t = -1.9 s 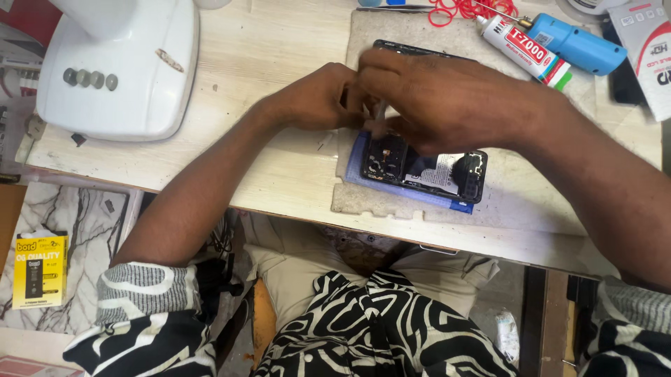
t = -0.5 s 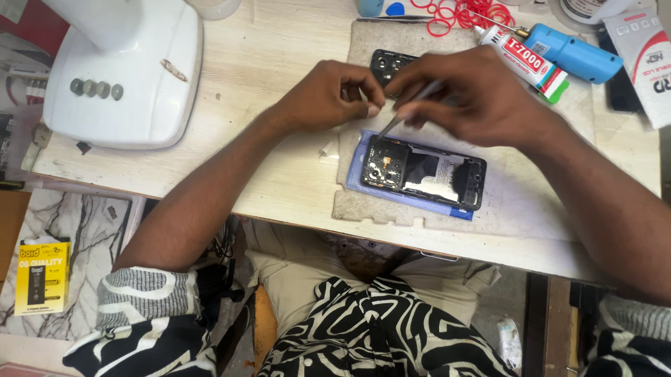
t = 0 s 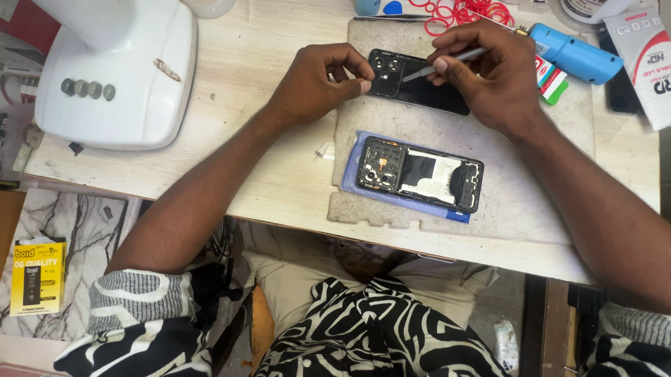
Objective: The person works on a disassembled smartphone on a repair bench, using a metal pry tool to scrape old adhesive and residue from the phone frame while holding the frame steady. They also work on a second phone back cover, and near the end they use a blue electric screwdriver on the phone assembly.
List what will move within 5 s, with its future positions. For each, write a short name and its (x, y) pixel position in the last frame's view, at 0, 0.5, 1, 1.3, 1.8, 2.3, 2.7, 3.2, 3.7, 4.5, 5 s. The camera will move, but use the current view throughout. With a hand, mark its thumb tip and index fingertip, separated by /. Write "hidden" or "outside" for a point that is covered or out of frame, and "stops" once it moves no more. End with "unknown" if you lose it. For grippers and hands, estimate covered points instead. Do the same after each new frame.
slim silver metal precision tool: (446, 63) (447, 79) (425, 116) (426, 117) (427, 119) (402, 121) (394, 117) (384, 113) (383, 110) (514, 69) (472, 77)
left hand: (366, 85)/(365, 77) (374, 104)/(374, 95) (371, 133)/(373, 123) (371, 133)/(373, 125) (369, 135)/(373, 126) (367, 154)/(374, 128) (372, 163)/(384, 99) (362, 161)/(371, 115) (361, 168)/(373, 120) (359, 187)/(374, 141) (377, 125)/(359, 124)
right hand: (410, 37)/(414, 20) (427, 66)/(431, 45) (425, 120)/(427, 96) (424, 123)/(424, 100) (423, 127)/(424, 105) (397, 134)/(384, 109) (370, 130)/(368, 96) (380, 132)/(367, 97) (378, 131)/(361, 89) (504, 69)/(521, 42) (474, 84)/(474, 63)

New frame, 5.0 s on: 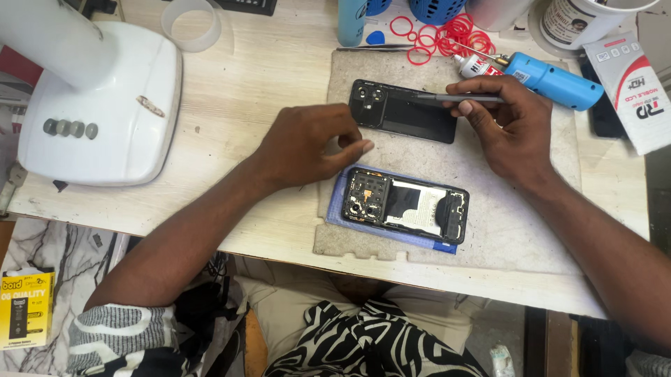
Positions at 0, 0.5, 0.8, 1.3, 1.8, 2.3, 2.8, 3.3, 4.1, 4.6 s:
slim silver metal precision tool: (459, 97) (465, 101) (532, 135) (516, 172) (509, 174) (505, 174) (515, 179) (505, 184) (487, 173) (476, 167)
left hand: (367, 146)/(349, 145) (366, 135)/(346, 136) (387, 169)/(375, 158) (420, 212)/(427, 198) (416, 212)/(423, 196) (416, 212)/(432, 183) (421, 225)/(438, 184) (419, 224)/(432, 183) (425, 223)/(436, 175) (426, 221)/(432, 175)
right hand: (462, 104)/(461, 84) (468, 103)/(469, 86) (535, 131)/(549, 102) (529, 172)/(548, 140) (518, 172)/(534, 140) (516, 173)/(528, 144) (524, 179)/(540, 153) (510, 189)/(527, 162) (470, 182)/(464, 151) (465, 187)/(460, 141)

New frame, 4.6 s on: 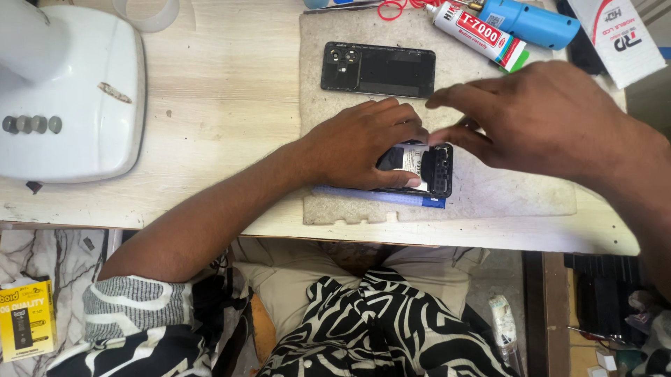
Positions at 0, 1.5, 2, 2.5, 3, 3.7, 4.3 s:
slim silver metal precision tool: (461, 125) (456, 132) (415, 60) (405, 68) (482, 91) (505, 147) (501, 149)
left hand: (417, 186)/(419, 140) (420, 186)/(423, 142) (336, 50)/(345, 51) (340, 64)/(344, 59) (365, 83)/(370, 76) (428, 171)/(435, 139) (428, 174)/(439, 151)
right hand: (451, 147)/(443, 100) (462, 145)/(438, 115) (406, 66)/(398, 45) (394, 67)/(389, 45) (468, 94)/(477, 66) (503, 154)/(513, 125) (498, 155)/(507, 128)

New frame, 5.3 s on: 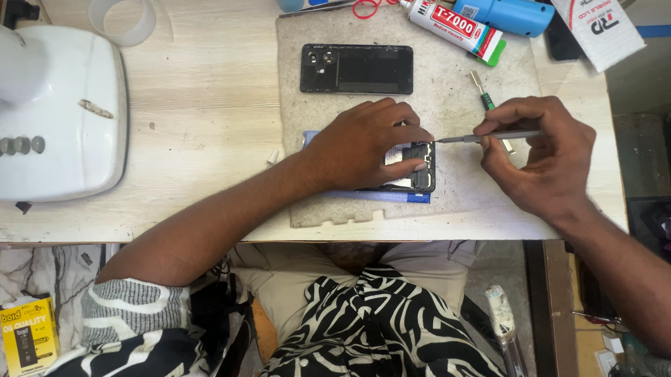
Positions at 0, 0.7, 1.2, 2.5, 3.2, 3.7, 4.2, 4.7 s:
slim silver metal precision tool: (490, 137) (486, 139) (457, 117) (477, 124) (475, 122) (462, 112) (459, 118) (459, 118)
right hand: (484, 137)/(497, 108) (478, 142)/(484, 121) (451, 134)/(440, 94) (472, 138)/(467, 117) (464, 139)/(460, 107) (456, 133)/(444, 94) (458, 139)/(448, 99) (461, 134)/(448, 104)

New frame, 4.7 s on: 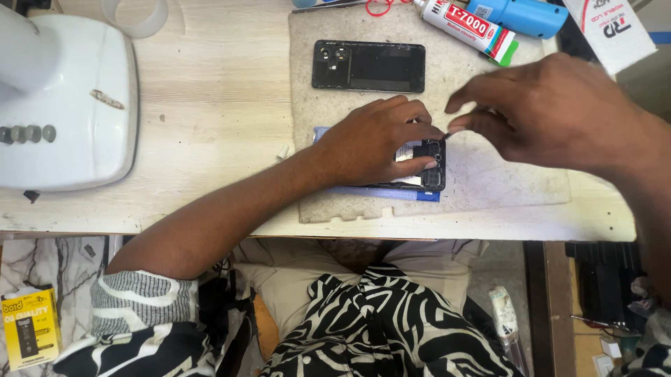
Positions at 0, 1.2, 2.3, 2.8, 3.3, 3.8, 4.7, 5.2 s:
slim silver metal precision tool: (467, 119) (416, 49) (525, 127) (496, 171) (491, 172) (492, 172) (453, 175) (456, 175)
left hand: (430, 167)/(433, 138) (318, 30)/(332, 28) (410, 152)/(424, 145) (412, 194)/(421, 183) (413, 194)/(424, 183) (414, 194)/(423, 186) (416, 188)/(428, 171) (420, 186)/(438, 166)
right hand: (468, 135)/(455, 105) (408, 57)/(401, 36) (527, 106)/(536, 90) (505, 163)/(512, 143) (499, 164)/(507, 141) (499, 163)/(508, 142) (468, 192)/(452, 154) (461, 198)/(450, 151)

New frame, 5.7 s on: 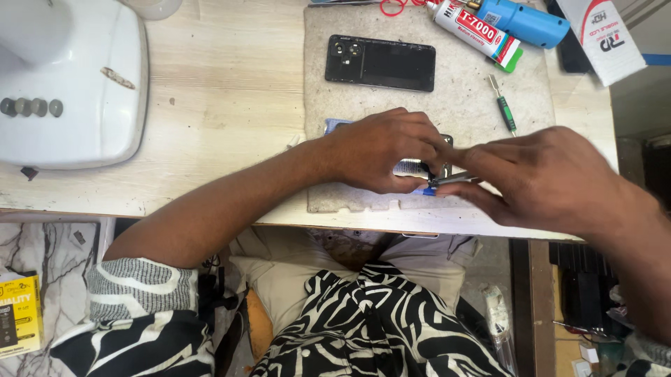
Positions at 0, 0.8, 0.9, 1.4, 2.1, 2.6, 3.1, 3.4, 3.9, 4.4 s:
slim silver metal precision tool: (461, 177) (510, 157) (486, 172) (476, 74) (477, 198) (472, 195) (470, 192) (475, 187) (451, 185) (467, 175)
left hand: (417, 186)/(431, 170) (421, 167)/(436, 157) (419, 169)/(433, 165) (425, 178)/(422, 169) (423, 197)/(431, 186) (421, 198)/(435, 188) (421, 196)/(433, 186) (422, 192)/(434, 182) stops
right hand: (461, 197)/(448, 159) (506, 171)/(495, 149) (491, 186)/(481, 165) (469, 81)/(476, 59) (499, 203)/(501, 193) (492, 201)/(496, 193) (470, 205)/(472, 182) (468, 203)/(471, 174) (470, 197)/(468, 177) (466, 196)/(464, 157)

